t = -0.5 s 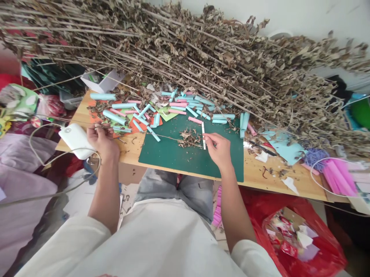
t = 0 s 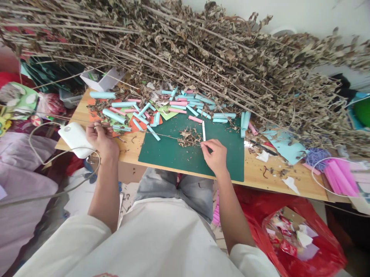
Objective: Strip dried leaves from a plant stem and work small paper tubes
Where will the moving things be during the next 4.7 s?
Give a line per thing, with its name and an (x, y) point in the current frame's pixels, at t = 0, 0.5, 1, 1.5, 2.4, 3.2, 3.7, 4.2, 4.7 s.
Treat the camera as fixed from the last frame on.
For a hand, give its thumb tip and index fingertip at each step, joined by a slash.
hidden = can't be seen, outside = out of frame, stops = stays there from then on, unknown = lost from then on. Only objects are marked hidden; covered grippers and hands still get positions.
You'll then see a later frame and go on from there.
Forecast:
long thin dried plant stem: (150, 132) (151, 133) (151, 134) (151, 136) (150, 130) (150, 130) (168, 133) (167, 133) (171, 135)
left hand: (96, 121)/(98, 125) (97, 121)/(98, 125) (97, 119)/(98, 126) (97, 119)/(98, 127) (93, 123)/(95, 126) (92, 124)/(95, 126) (118, 120)/(120, 124) (118, 119)/(121, 125) (129, 122)/(130, 128)
right hand: (204, 144)/(200, 145) (198, 141)/(197, 135) (186, 145)/(186, 138) (181, 143)/(180, 145) (205, 137)/(204, 139) (203, 141)/(203, 134) (188, 139)/(185, 137) (195, 139)/(193, 140) (194, 143)/(195, 131)

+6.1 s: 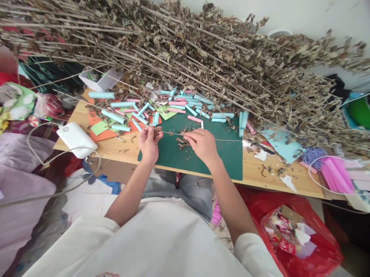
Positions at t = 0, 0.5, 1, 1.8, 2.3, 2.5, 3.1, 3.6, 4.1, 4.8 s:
long thin dried plant stem: (171, 133) (169, 133) (169, 133) (171, 133) (171, 130) (172, 132) (177, 127) (181, 133) (183, 131) (187, 136)
left hand: (152, 126)/(153, 130) (153, 126)/(153, 130) (153, 127)/(153, 131) (159, 127)/(160, 131) (162, 126)/(161, 130) (164, 126)/(164, 130) (176, 131)/(176, 127) (180, 131)/(180, 133) (175, 133)/(176, 135) (163, 132)/(166, 127)
right hand: (185, 136)/(182, 136) (190, 137)/(187, 140) (191, 136)/(187, 139) (179, 139)/(178, 131) (186, 136)/(185, 137) (185, 140)/(184, 127) (191, 134)/(187, 128) (188, 139)/(186, 133) (198, 131)/(195, 132) (201, 141)/(196, 142)

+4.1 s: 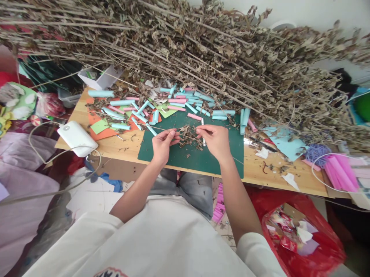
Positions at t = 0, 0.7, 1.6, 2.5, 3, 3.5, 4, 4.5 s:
long thin dried plant stem: (183, 129) (187, 134) (186, 140) (189, 148) (189, 147) (190, 150) (192, 150) (192, 156)
left hand: (175, 131)/(176, 133) (163, 131)/(166, 125) (177, 135)/(180, 137) (190, 145)/(193, 149) (191, 146)/(194, 147) (188, 144)/(191, 147) (195, 149)/(195, 153) (197, 158)/(198, 162)
right hand: (198, 129)/(194, 130) (201, 139)/(195, 140) (188, 138)/(187, 142) (175, 135)/(177, 143) (179, 133)/(184, 137) (190, 127)/(190, 132) (180, 127)/(179, 130) (200, 131)/(198, 140)

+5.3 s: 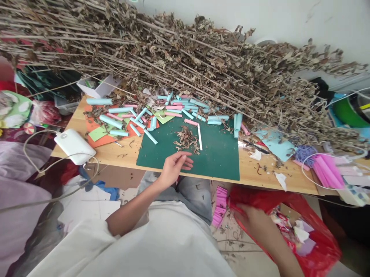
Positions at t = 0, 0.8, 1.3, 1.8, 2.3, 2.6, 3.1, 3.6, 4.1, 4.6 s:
straight dried plant stalk: hidden (113, 88) (121, 90) (136, 98) (174, 119) (181, 128) (206, 148) (231, 185) hidden hidden
left hand: (188, 156)/(192, 156) (163, 150)/(167, 148) (115, 89)/(118, 90) (122, 87)/(124, 82) (166, 111)/(170, 110) (176, 127)/(179, 127) (157, 125)/(156, 116) (202, 169)/(208, 166) (230, 211)/(238, 207) (192, 168)/(197, 166)
right hand: (235, 211)/(238, 214) (216, 115)/(216, 113) (209, 119)/(208, 118) (214, 127)/(211, 128) (193, 130)/(192, 125) (183, 124)/(179, 124) (255, 167)/(251, 166) (297, 208)/(305, 205) (227, 134)/(225, 133) (228, 133)/(225, 133)

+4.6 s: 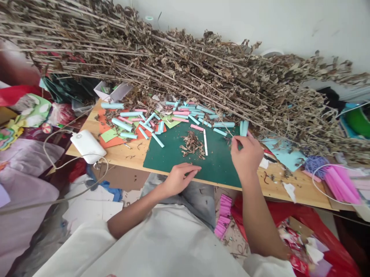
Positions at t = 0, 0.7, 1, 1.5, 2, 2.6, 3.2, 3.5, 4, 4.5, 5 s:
short dried leafy twig: (225, 128) (218, 150) (184, 145) (172, 138) (177, 154) stops
thick light blue paper tube: (224, 125) (224, 125) (224, 125) (224, 125) (224, 125) (221, 124) (227, 126) (205, 122) (159, 103) (160, 107) (160, 107)
left hand: (198, 172)/(203, 170) (197, 160)/(199, 156) (182, 142)/(181, 142) (155, 132)/(156, 135) (164, 141)/(165, 140) (171, 145)/(171, 144) (173, 145)/(172, 145) stops
right hand: (234, 139)/(231, 139) (233, 171)/(231, 171) (199, 154)/(196, 155) (194, 147)/(191, 146) (220, 142)/(217, 141) (225, 127)/(222, 122) (226, 131)/(228, 124) (207, 126)/(206, 120) (165, 106)/(161, 98) (222, 127)/(222, 124) (219, 134)/(216, 131)

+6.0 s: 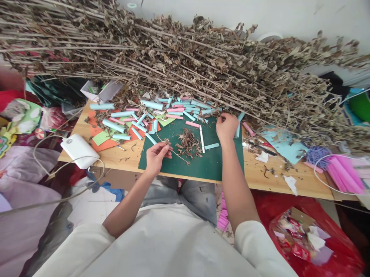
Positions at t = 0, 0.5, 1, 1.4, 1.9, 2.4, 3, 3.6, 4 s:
right hand: (220, 119)/(220, 115) (210, 119)/(209, 112) (218, 119)/(216, 115) (196, 136)/(191, 132) (198, 118)/(195, 115) (206, 106)/(205, 100) (206, 135)/(206, 135) (214, 128)/(210, 127) (204, 123)/(202, 119)

